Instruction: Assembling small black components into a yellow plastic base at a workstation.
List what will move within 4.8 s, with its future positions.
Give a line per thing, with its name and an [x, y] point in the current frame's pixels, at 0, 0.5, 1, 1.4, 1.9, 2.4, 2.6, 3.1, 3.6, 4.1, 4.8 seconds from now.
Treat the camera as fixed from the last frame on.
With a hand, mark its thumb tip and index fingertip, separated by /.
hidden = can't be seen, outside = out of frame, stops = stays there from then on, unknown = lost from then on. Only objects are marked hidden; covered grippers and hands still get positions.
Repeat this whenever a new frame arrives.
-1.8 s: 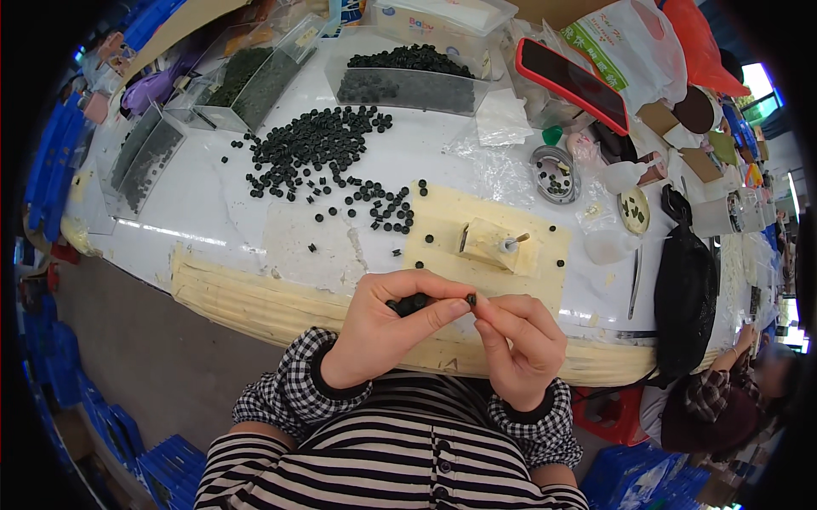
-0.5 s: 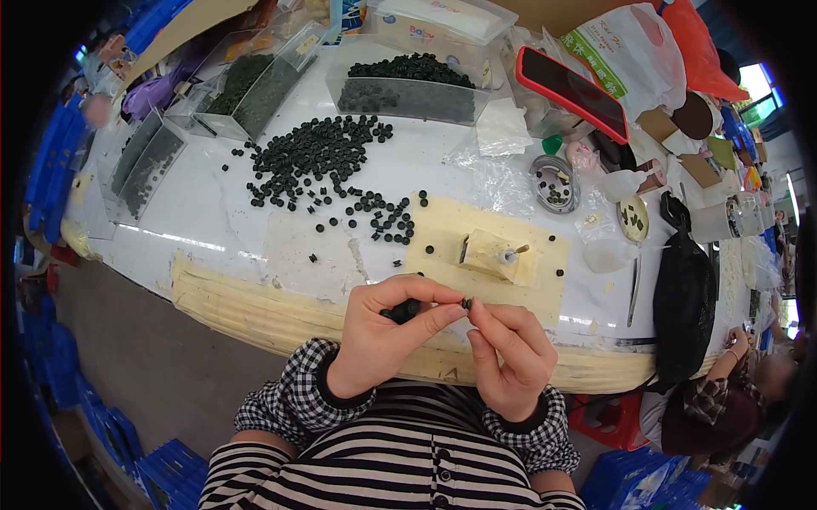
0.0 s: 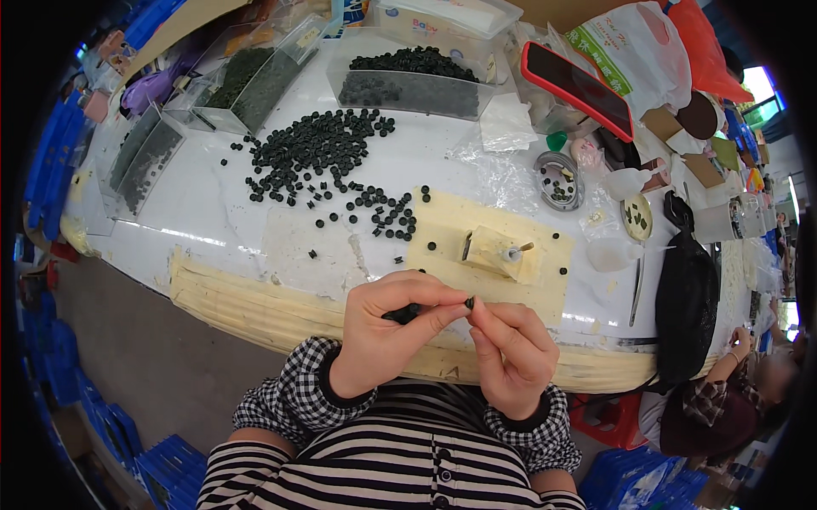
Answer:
handful of small black parts: [402, 314] [406, 307] [408, 303] [404, 298] [403, 301] [403, 307] [403, 304] [411, 295] [403, 303] stops
left hand: [454, 315]/[459, 300] [456, 307]/[463, 291] [456, 303]/[462, 285] [455, 300]/[461, 282] [454, 302]/[460, 283] [454, 306]/[462, 288] [454, 306]/[460, 287] [449, 297]/[464, 287] [455, 310]/[464, 291] stops

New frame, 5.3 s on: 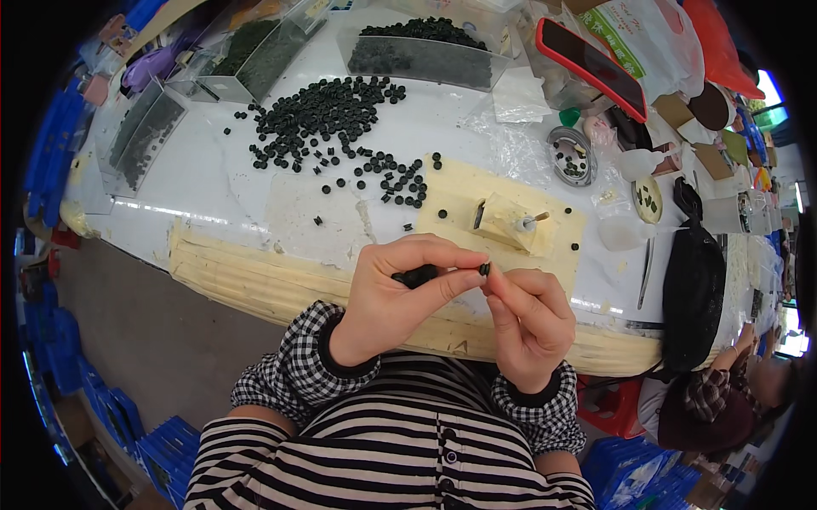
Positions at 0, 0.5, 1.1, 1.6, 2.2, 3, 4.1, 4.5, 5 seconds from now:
small black wheel-shaped part: [484, 269] [472, 254] [472, 260] [474, 261] [462, 246] [470, 260] stops
handful of small black parts: [415, 275] [415, 262] [414, 265] [415, 267] [406, 255] [398, 277] stops
thin needle applicator with brown handle: [540, 217] [540, 217] [530, 258] [520, 252] [543, 221] stops
left hand: [469, 281]/[479, 261] [452, 256]/[475, 243] [450, 258]/[475, 251] [454, 258]/[476, 248] [447, 257]/[457, 237] [459, 276]/[465, 251] stops
right hand: [485, 296]/[491, 267] [557, 229]/[563, 210] [544, 254]/[545, 244] [530, 250]/[527, 241] [546, 224]/[559, 219] [476, 291]/[478, 260] [473, 298]/[476, 265] stops

